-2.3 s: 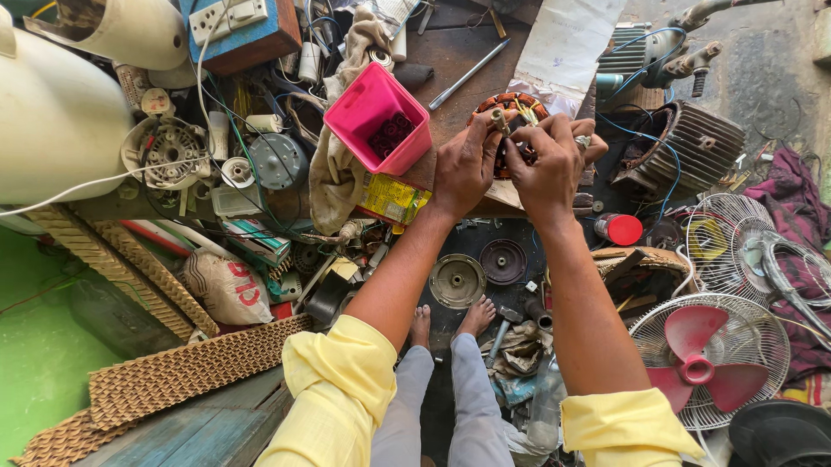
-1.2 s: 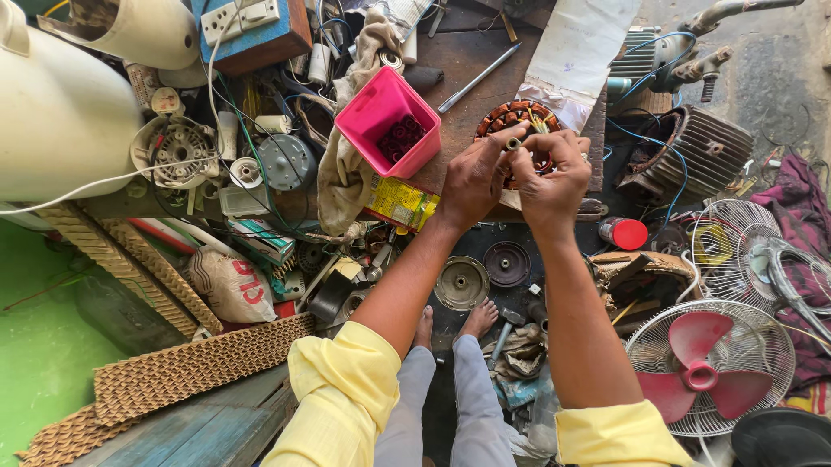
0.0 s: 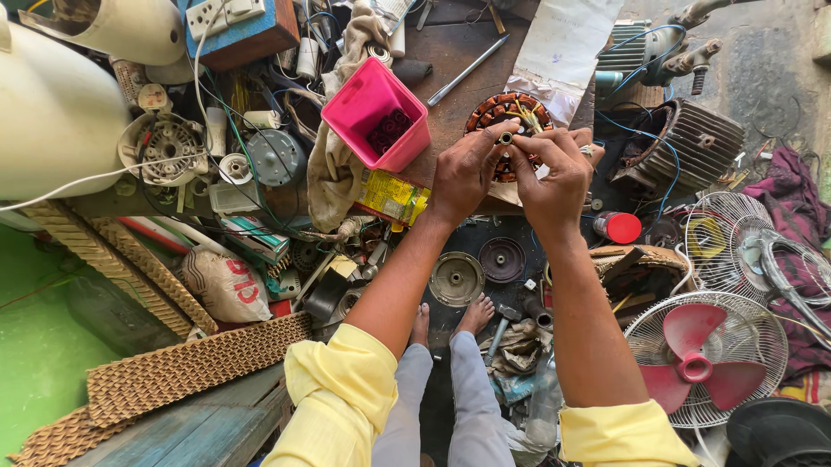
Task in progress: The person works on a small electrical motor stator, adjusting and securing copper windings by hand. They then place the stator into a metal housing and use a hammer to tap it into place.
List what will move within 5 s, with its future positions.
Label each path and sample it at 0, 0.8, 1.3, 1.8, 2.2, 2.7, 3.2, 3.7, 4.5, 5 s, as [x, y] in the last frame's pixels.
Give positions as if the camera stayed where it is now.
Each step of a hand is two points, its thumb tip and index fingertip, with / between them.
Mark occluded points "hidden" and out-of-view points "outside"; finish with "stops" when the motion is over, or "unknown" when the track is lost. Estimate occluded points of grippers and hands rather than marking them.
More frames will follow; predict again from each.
copper-wound motor stator: [509, 132] [505, 131] [507, 132] [509, 133] [508, 131] [512, 133] [518, 137] [516, 139] [521, 140] [526, 155]
left hand: [505, 147]/[514, 118] [502, 140]/[507, 119] [507, 140]/[510, 122] [505, 138]/[508, 121] [505, 135]/[508, 116] [518, 144]/[521, 117] [519, 138]/[523, 118] [513, 137]/[519, 112] [515, 137]/[528, 112] [519, 143]/[533, 123]
right hand: [508, 150]/[515, 141] [499, 154]/[509, 135] [520, 138]/[532, 133] [517, 144]/[522, 138] [506, 152]/[522, 134] [525, 156]/[521, 135] [523, 151]/[521, 144] [531, 161]/[525, 151] [535, 160]/[520, 138] [529, 168]/[529, 157]

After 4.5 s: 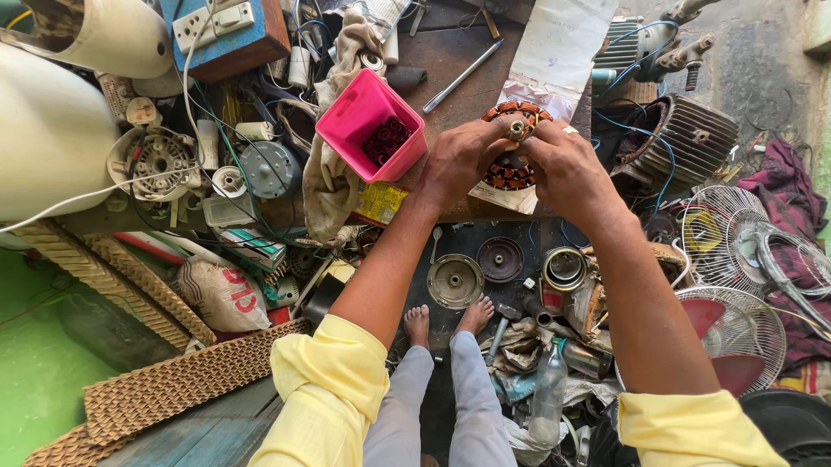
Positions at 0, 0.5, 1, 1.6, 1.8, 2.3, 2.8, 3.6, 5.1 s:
copper-wound motor stator: [517, 145] [522, 160] [522, 176] [515, 195] [516, 197] [505, 199] [507, 196] [504, 203] [559, 219]
left hand: [511, 143]/[522, 118] [514, 149]/[528, 128] [519, 150]/[532, 136] [525, 182]/[530, 171] [524, 181]/[526, 166] [510, 182]/[515, 172] [511, 172]/[528, 157] [509, 186]/[531, 178] [555, 263]/[575, 196]
right hand: [531, 165]/[515, 144] [526, 173]/[526, 162] [534, 184]/[528, 176] [513, 196]/[519, 183] [507, 197]/[515, 184] [521, 203]/[516, 191] [521, 187]/[528, 177] [521, 188]/[525, 192] [551, 231]/[564, 220]

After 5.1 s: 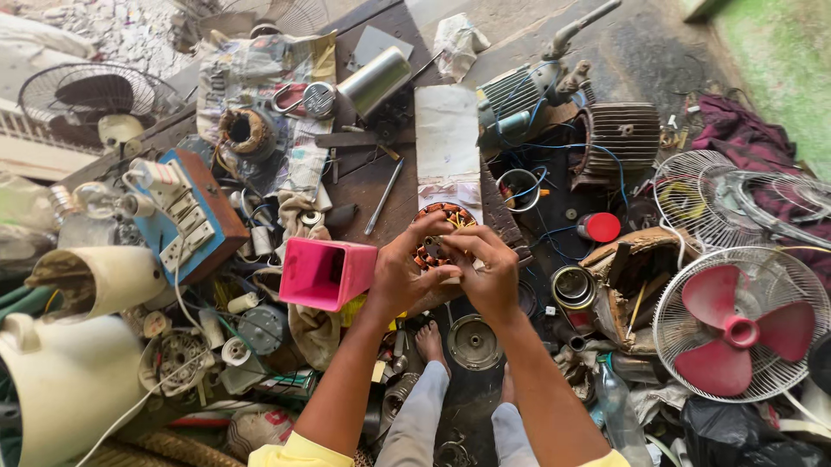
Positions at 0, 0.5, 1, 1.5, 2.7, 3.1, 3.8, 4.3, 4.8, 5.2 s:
left hand: [459, 268]/[441, 214] [458, 258]/[461, 247] [453, 252]/[457, 243] [434, 239]/[436, 227] [420, 245]/[429, 223] [422, 244]/[429, 224] [438, 245]/[435, 227] [433, 243]/[433, 230] [429, 239]/[420, 217] [425, 240]/[423, 228]
right hand: [448, 246]/[449, 234] [466, 235]/[467, 246] [477, 230]/[479, 247] [432, 247]/[439, 230] [446, 257]/[439, 239] [448, 261]/[446, 251] [450, 254]/[446, 234] [450, 258]/[446, 246] [442, 254]/[442, 242] [432, 251]/[445, 242]

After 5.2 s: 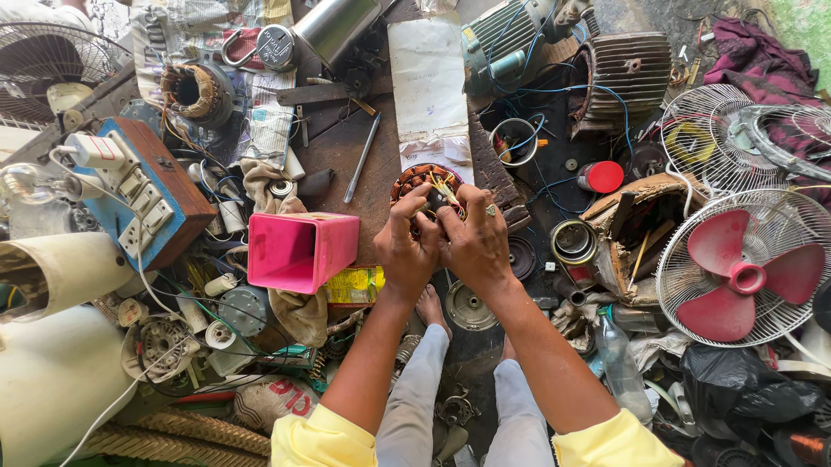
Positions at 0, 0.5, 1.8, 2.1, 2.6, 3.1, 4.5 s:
left hand: [421, 211]/[418, 197] [420, 213]/[419, 194] [424, 221]/[393, 178] [423, 222]/[395, 180] [424, 226]/[398, 185] [427, 222]/[413, 206] [394, 204]/[378, 174]
right hand: [429, 221]/[443, 211] [432, 220]/[439, 208] [432, 216]/[438, 206] [443, 220]/[446, 212] [442, 224]/[447, 215] [446, 230]/[450, 216] [434, 224]/[458, 184]

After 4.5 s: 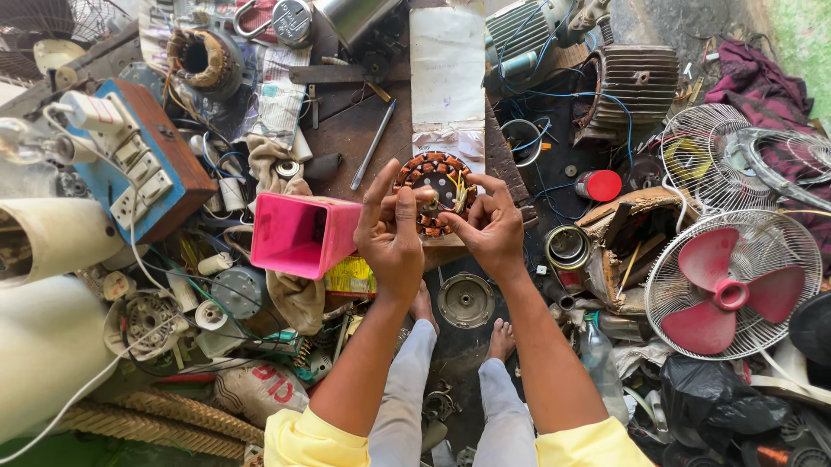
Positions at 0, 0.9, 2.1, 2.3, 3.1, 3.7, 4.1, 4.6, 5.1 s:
copper-wound motor stator: [435, 193] [428, 196] [476, 289] [494, 356] [499, 349] [480, 343] [475, 349] [472, 344] [478, 341]
round silver metal housing: [465, 300] [465, 300] [465, 300] [465, 300] [479, 296] [480, 300] [479, 302] [484, 298] [484, 310]
left hand: [406, 191]/[391, 159] [425, 191]/[411, 177] [462, 307]/[455, 300] [472, 347]/[466, 344] [471, 319]/[470, 311] [472, 323]/[471, 309] [459, 312]/[450, 300] [459, 311]/[462, 302] [474, 320]/[462, 303]
right hand: [442, 215]/[469, 175] [473, 189]/[466, 181] [519, 309]/[530, 262] [494, 382]/[519, 325] [500, 358]/[498, 315] [488, 355]/[479, 310] stops

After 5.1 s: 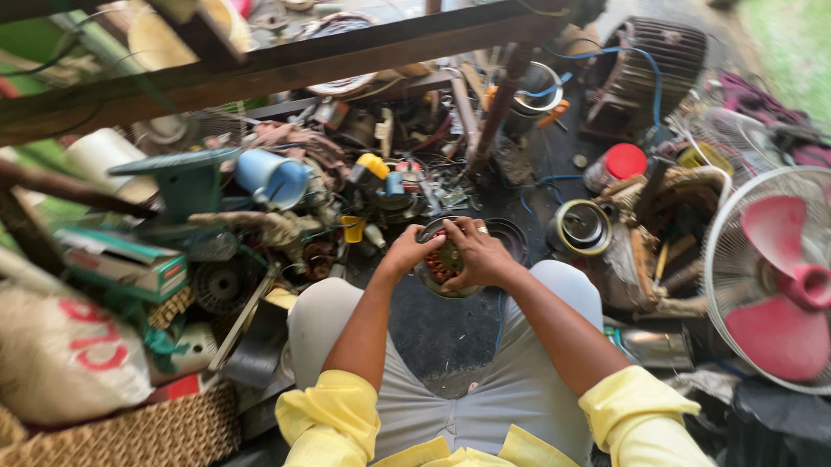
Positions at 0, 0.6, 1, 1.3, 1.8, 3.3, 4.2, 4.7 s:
copper-wound motor stator: [448, 259] [442, 257] [442, 255] [444, 259] [441, 253] [475, 154] stops
round silver metal housing: [451, 259] [443, 258] [443, 258] [446, 260] [442, 255] [475, 150] stops
left hand: [443, 239]/[426, 232] [442, 246]/[426, 231] [440, 246]/[422, 224] [438, 246]/[422, 216] [429, 226]/[429, 208] outside/[276, 4] outside outside
right hand: [449, 292]/[448, 221] [440, 290]/[450, 219] [436, 290]/[449, 220] [441, 292]/[443, 219] [440, 283]/[431, 214] [489, 262]/[532, 252] outside outside

